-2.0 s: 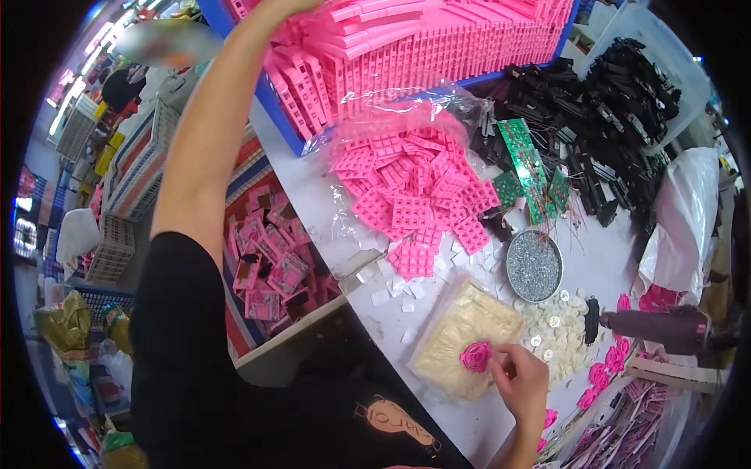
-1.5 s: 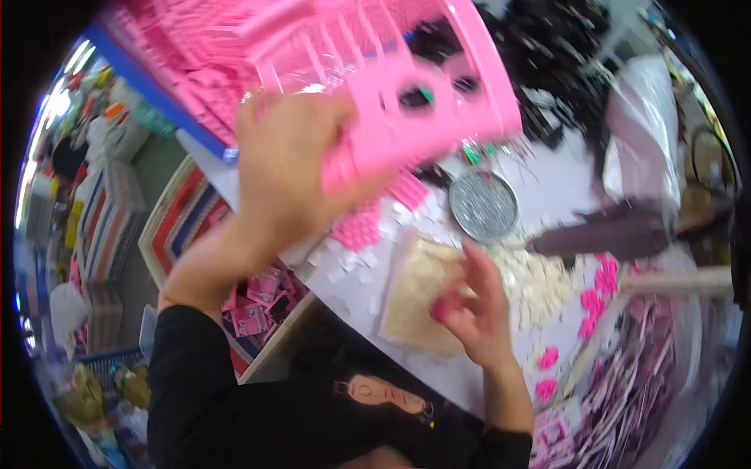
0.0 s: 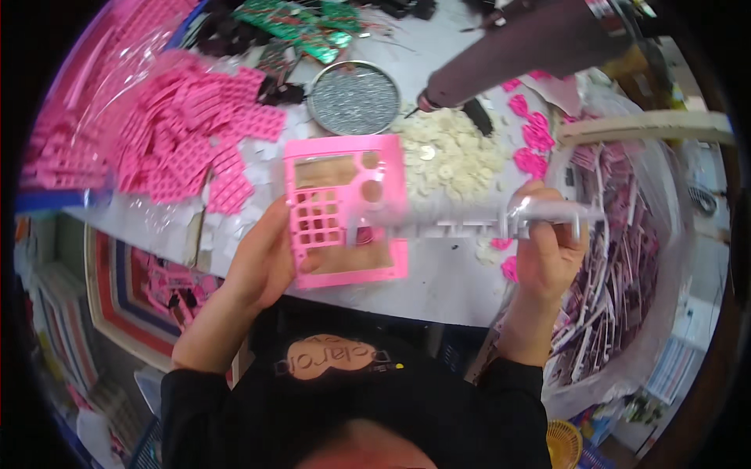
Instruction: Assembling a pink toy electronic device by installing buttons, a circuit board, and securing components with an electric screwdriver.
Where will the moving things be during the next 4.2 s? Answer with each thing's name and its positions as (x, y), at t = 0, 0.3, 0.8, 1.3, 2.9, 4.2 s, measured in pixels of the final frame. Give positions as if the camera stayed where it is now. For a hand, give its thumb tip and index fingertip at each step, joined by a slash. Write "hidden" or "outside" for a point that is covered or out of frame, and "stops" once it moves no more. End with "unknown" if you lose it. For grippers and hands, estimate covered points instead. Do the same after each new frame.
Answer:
pink plastic toy front panel: (346, 211) (378, 251) (366, 169) (345, 189) (346, 182) (342, 214)
Hello Kitty printed face card: (469, 217) (364, 262) (324, 207) (314, 217) (335, 204) hidden
left hand: (271, 205)/(317, 191) (317, 224)/(353, 209) (285, 221)/(247, 167) (309, 237)/(259, 171) (269, 203)/(274, 223) (336, 289)/(346, 243)
right hand: (532, 235)/(536, 207) (372, 202)/(362, 174) (367, 225)/(365, 177) (342, 263)/(344, 195) (367, 262)/(362, 205) (409, 203)/(412, 171)

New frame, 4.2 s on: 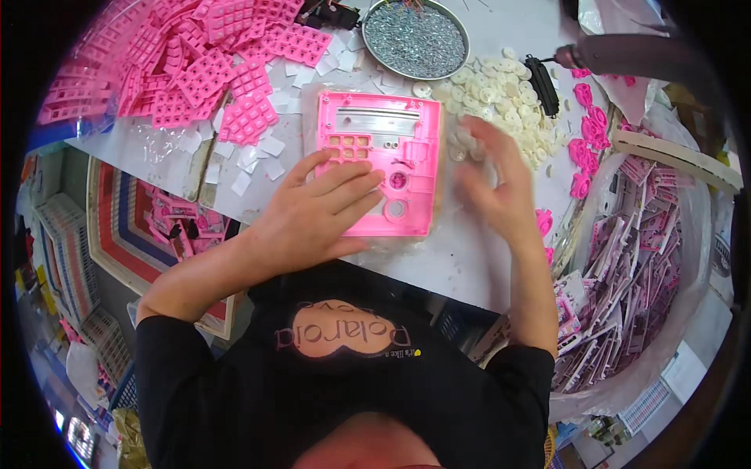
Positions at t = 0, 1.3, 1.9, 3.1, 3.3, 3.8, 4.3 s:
small white plastic disc: hidden (415, 188) (397, 182) stops
gray electric screwdriver: (634, 56) (634, 56) (634, 56) (615, 104) (592, 190) (566, 252) (542, 222)
left hand: (356, 246)/(379, 196) (378, 231)/(385, 206) (367, 229)/(376, 199) (413, 85)/(411, 74) (387, 188)/(399, 178) (386, 211)/(396, 192) (386, 218)/(392, 196)
right hand: (459, 167)/(470, 131) (419, 194)/(423, 184) (407, 175)/(414, 163) (605, 104)/(568, 1) (549, 208)/(548, 99) (488, 282)/(507, 202) (434, 205)/(448, 170)

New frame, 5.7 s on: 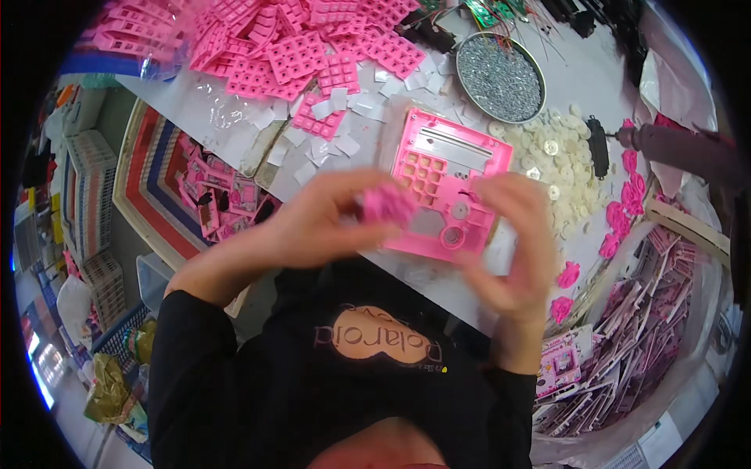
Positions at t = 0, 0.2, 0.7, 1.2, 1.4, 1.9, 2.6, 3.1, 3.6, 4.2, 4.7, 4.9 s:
pink button keypad: (387, 205) (398, 254) (417, 178) hidden hidden hidden (437, 189) stops
brown and green circuit board with wires: hidden hidden hidden hidden hidden hidden hidden hidden outside (489, 111) (402, 135) (401, 147)
left hand: (388, 228)/(401, 207) (400, 280)/(417, 256) (349, 204)/(362, 154) (342, 65)/(363, 34) outside outside outside outside outside (439, 101)/(465, 90) (388, 166)/(401, 152) (371, 172)/(371, 154)
right hand: (466, 247)/(490, 203) (408, 257)/(411, 230) (431, 175)/(439, 145) (386, 263)/(411, 174) (385, 262)/(410, 172) (385, 258)/(410, 175) (430, 239)/(435, 196) (451, 222)/(453, 202) (438, 233)/(437, 215) (527, 122)/(513, 96) (516, 138)/(488, 135) (491, 185)/(490, 169)

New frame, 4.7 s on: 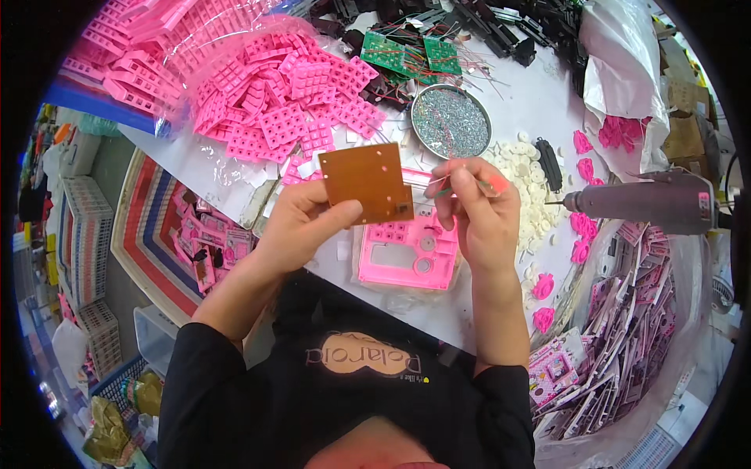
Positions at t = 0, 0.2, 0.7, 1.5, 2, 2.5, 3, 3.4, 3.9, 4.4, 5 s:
brown and green circuit board with wires: (366, 184) (366, 193) (421, 235) (346, 201) (343, 190) (344, 250) (391, 285) (373, 245) (381, 247) (405, 269) (392, 220)
left hand: (359, 210)/(368, 198) (347, 216)/(345, 202) (364, 290)/(378, 243) (334, 201)/(369, 188) (316, 196)/(352, 169) (336, 254)/(346, 242) (373, 298)/(384, 286) (356, 245)/(372, 242) (360, 243)/(378, 238) (379, 314)/(392, 297) (342, 279)/(347, 256)
right hand: (452, 171)/(432, 174) (438, 211)/(437, 200) (439, 224)/(451, 197) (436, 197)/(434, 211) (465, 222)/(442, 212) (538, 292)/(557, 254) (400, 321)/(384, 263) (409, 282)/(402, 279) (435, 277)/(441, 259) (425, 266)/(412, 239) (403, 210)/(393, 189)

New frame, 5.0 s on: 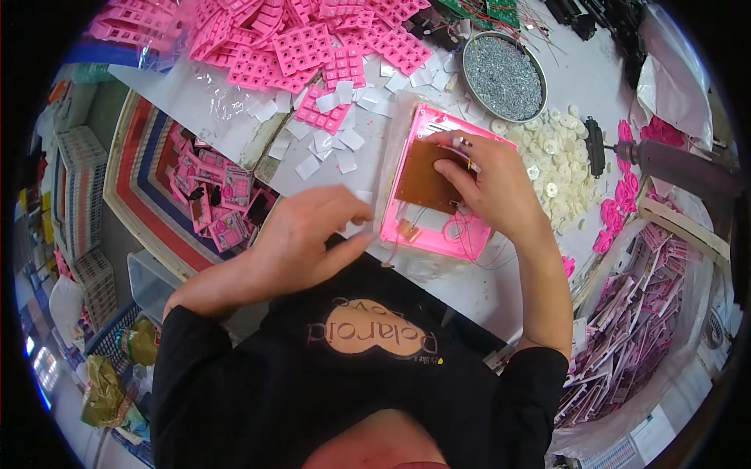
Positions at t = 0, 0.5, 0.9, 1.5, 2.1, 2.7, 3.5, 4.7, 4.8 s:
gray electric screwdriver: (686, 168) (686, 168) (686, 168) (686, 168) (630, 304) (612, 324) (583, 229) (577, 274) (576, 274)
left hand: (360, 238)/(369, 212) (394, 246)/(413, 197) (464, 112)/(471, 101) (501, 59)/(487, 50) (433, 235)/(444, 225) (430, 246)/(440, 237) (427, 206)/(420, 198) (405, 206)/(407, 200) (405, 206)/(407, 200)
right hand: (439, 165)/(431, 139) (421, 225)/(430, 181) (406, 225)/(425, 183) (674, 207)/(692, 180) (586, 312)/(634, 245) (542, 346)/(594, 296) (476, 174)/(502, 167) (466, 234)/(491, 210) (459, 232)/(485, 210)

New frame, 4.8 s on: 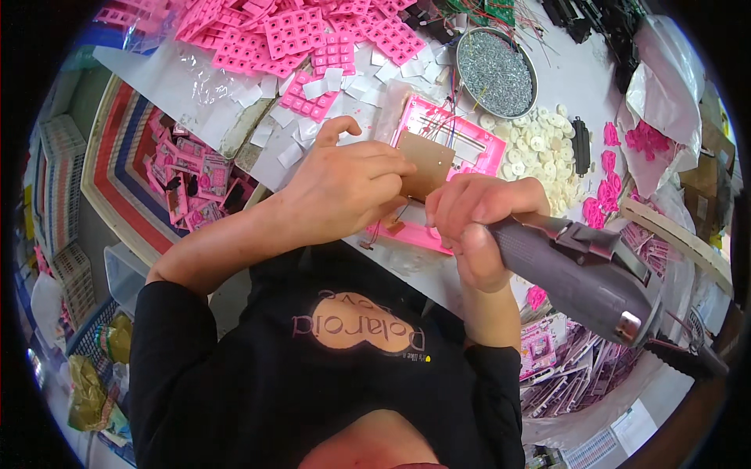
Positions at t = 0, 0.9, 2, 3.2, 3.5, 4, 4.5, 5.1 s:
gray electric screwdriver: (563, 270) (594, 244) (636, 211) stops
left hand: (390, 198)/(393, 192) (396, 189)/(391, 175) (369, 240)/(371, 228) (387, 213)/(384, 216) (379, 211)/(379, 201) (377, 208)/(378, 199) (394, 212)/(394, 211) (395, 224)/(395, 210)
right hand: (453, 227)/(479, 205) (487, 204)/(503, 164) (407, 229)/(402, 217) (400, 211)/(405, 204) (396, 212)/(402, 207) (402, 209)/(408, 208) (405, 221)/(410, 206) (408, 220)/(410, 208)

